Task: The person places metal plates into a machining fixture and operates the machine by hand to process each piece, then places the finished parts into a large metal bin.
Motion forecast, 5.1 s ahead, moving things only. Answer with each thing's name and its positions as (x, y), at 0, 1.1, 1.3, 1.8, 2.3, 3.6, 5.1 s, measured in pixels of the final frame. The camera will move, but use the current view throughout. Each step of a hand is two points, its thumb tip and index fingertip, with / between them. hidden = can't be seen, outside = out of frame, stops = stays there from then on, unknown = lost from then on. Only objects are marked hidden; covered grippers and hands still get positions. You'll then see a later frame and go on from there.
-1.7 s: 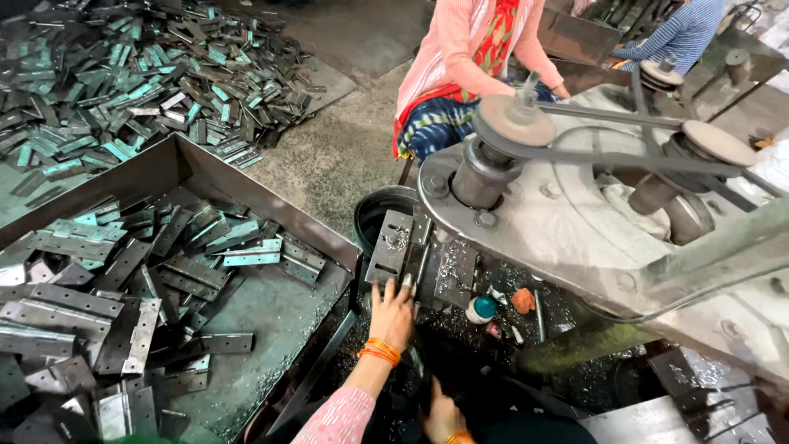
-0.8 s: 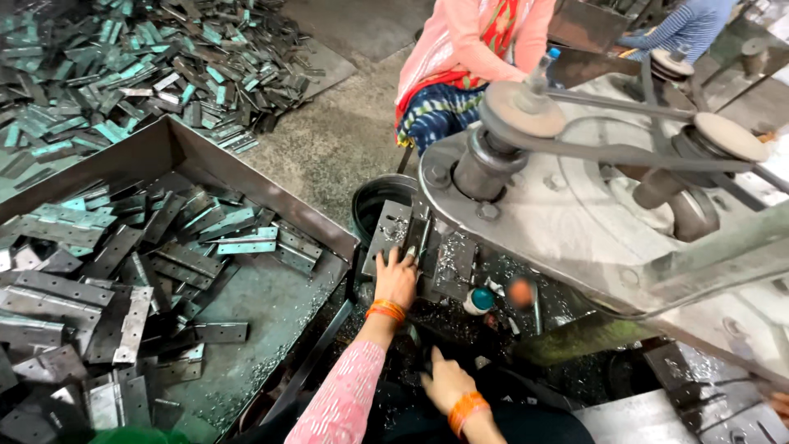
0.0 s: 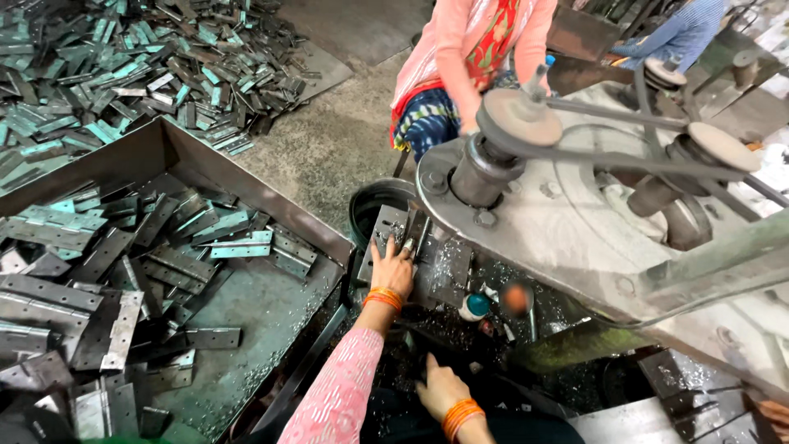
steel hinge plate: (423, 238) (413, 282) (415, 280) (419, 291) (432, 282) (414, 265) (417, 247)
left hand: (412, 266)/(411, 254) (390, 321)/(395, 302) (397, 316)/(400, 303) (390, 287)/(391, 280) (387, 267)/(380, 246) (401, 298)/(401, 286) (406, 286)/(407, 270)
right hand: (419, 386)/(433, 354) (415, 383)/(430, 356) (410, 385)/(430, 358) (455, 307)/(463, 291) (449, 299)/(454, 290) (414, 392)/(432, 362) (419, 381)/(435, 352)

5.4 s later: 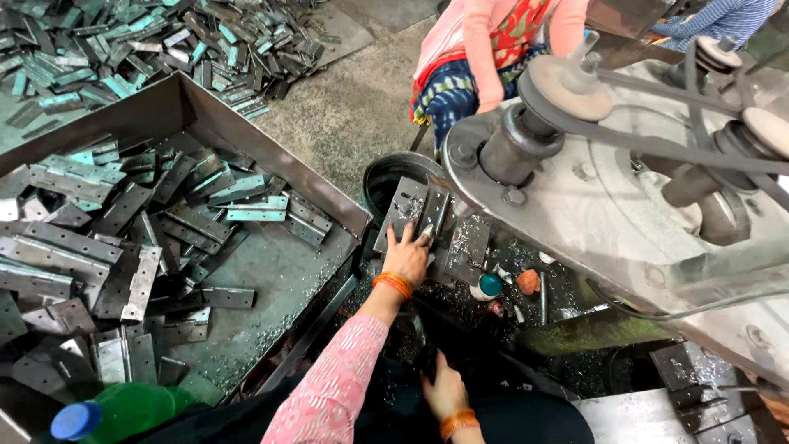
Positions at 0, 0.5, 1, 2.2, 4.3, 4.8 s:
bunch of steel hinges: hidden hidden hidden hidden (41, 267) (65, 263)
left hand: (426, 255)/(427, 240) (427, 257)/(424, 247) (421, 252)/(423, 240) (385, 251)/(382, 228) (35, 279)/(6, 254) (97, 270)/(84, 251)

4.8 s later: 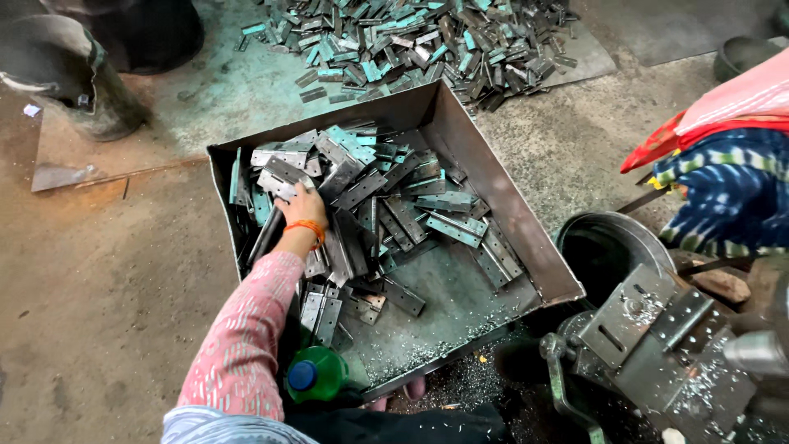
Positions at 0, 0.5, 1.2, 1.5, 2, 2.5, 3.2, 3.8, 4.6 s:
bent metal machine lever: hidden hidden (579, 407) (578, 410) (584, 414) (577, 398) (591, 394) (578, 398) (572, 395)
bunch of steel hinges: (300, 201) (348, 196) (325, 216) (349, 222) (474, 263) (418, 270) (430, 310) hidden hidden
left hand: (316, 215)/(313, 196) (358, 217)/(355, 201) (330, 248)/(323, 214) (358, 254)/(348, 216) (481, 254)/(483, 247) (422, 279)/(435, 267) (433, 317)/(453, 299) (449, 329)/(488, 319) (444, 319)/(458, 281)

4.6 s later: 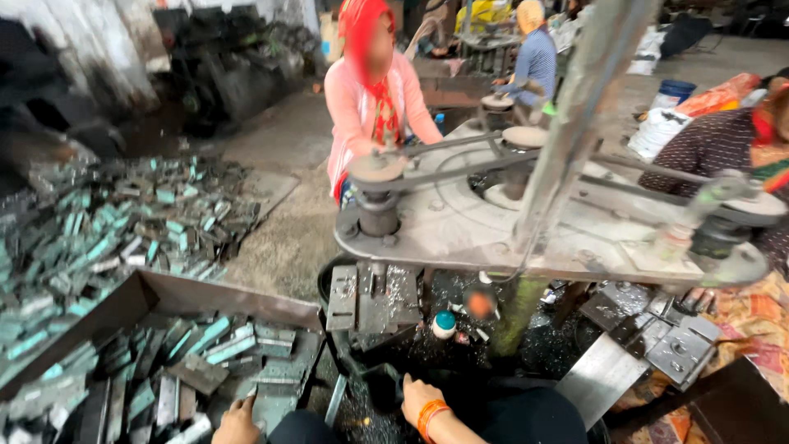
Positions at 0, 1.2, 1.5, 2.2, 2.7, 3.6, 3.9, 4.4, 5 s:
steel hinge plate: hidden outside outside (235, 442) (272, 376) (380, 320) (382, 306) (382, 297) (379, 292)
bent metal machine lever: (380, 372) (392, 370) (392, 370) (392, 370) (392, 370) (414, 394) (418, 388) (425, 416) (411, 395)
left hand: (268, 414)/(258, 379) outside outside outside/(232, 436) (260, 392)/(259, 357) (396, 363)/(400, 328) (383, 351)/(378, 332) (384, 345)/(381, 333) (381, 332)/(380, 330)
right hand: (409, 400)/(410, 377) outside outside outside outside (445, 428)/(441, 400) (435, 433)/(439, 389) outside/(441, 406) (431, 433)/(437, 396)

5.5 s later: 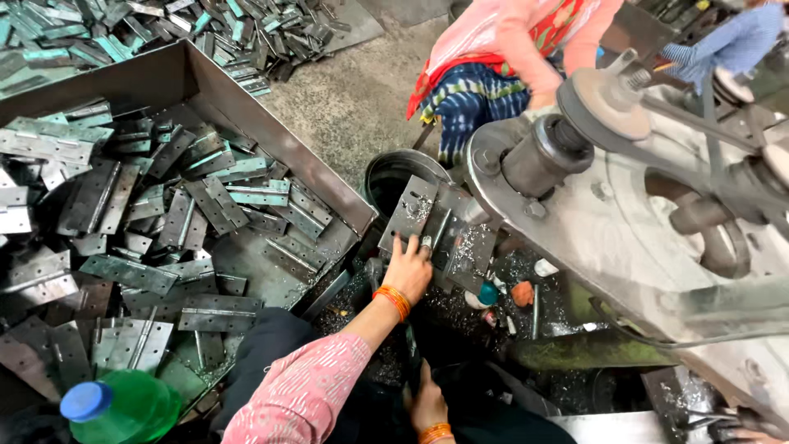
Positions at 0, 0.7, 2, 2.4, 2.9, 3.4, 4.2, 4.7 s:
steel hinge plate: (440, 232) (444, 222) (440, 238) (440, 248) (456, 274) (432, 261) (435, 242) (438, 235)
bent metal machine lever: (411, 343) (407, 343) (421, 330) (425, 327) (415, 326) (415, 326) (412, 341) (408, 346)
left hand: (424, 273)/(421, 267) (426, 258)/(428, 247) (423, 286)/(419, 276) (421, 287)/(423, 276) (434, 258)/(431, 248) (413, 280)/(416, 249) (418, 276)/(418, 261) (421, 264)/(419, 254)
right hand: (408, 386)/(428, 356) (405, 387)/(426, 357) (423, 375)/(440, 343) (424, 370)/(444, 338) (462, 308)/(473, 293) (432, 302)/(438, 279) (405, 390)/(430, 357) (401, 393)/(425, 363)

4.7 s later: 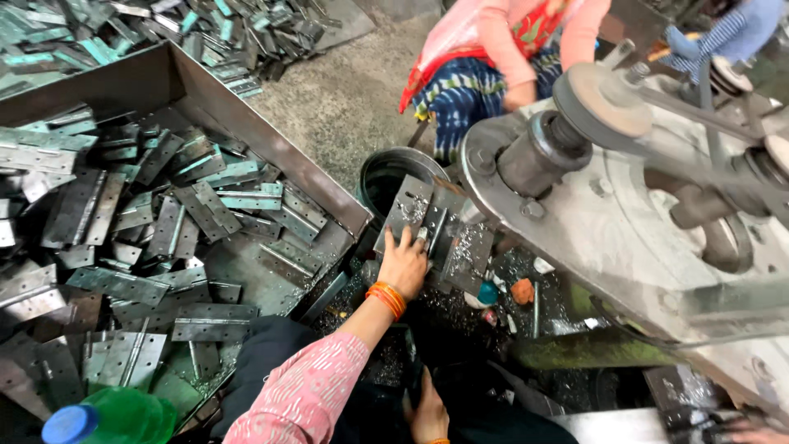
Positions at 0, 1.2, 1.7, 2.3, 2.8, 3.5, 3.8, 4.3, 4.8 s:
steel hinge plate: (436, 234) (441, 216) (447, 205) (447, 205) (447, 205) (447, 205) hidden hidden hidden
steel hinge plate: hidden hidden hidden (241, 291) (296, 246) (433, 248) (436, 242) stops
bent metal machine lever: (411, 347) (416, 337) (425, 331) (417, 308) (418, 319) (422, 324) (421, 325) (423, 323) (417, 340)
left hand: (420, 264)/(418, 254) (433, 254)/(425, 241) (421, 256)/(419, 233) (254, 291)/(262, 279) (293, 248)/(298, 221) (422, 292)/(417, 270) (419, 291)/(417, 273) (422, 285)/(419, 272) (426, 287)/(421, 276)
right hand: (405, 394)/(428, 363) (419, 384)/(437, 349) (422, 374)/(441, 342) (433, 357)/(449, 326) (425, 367)/(442, 334) (425, 375)/(444, 336) (425, 375)/(443, 337) (431, 364)/(447, 332) (418, 383)/(437, 353)

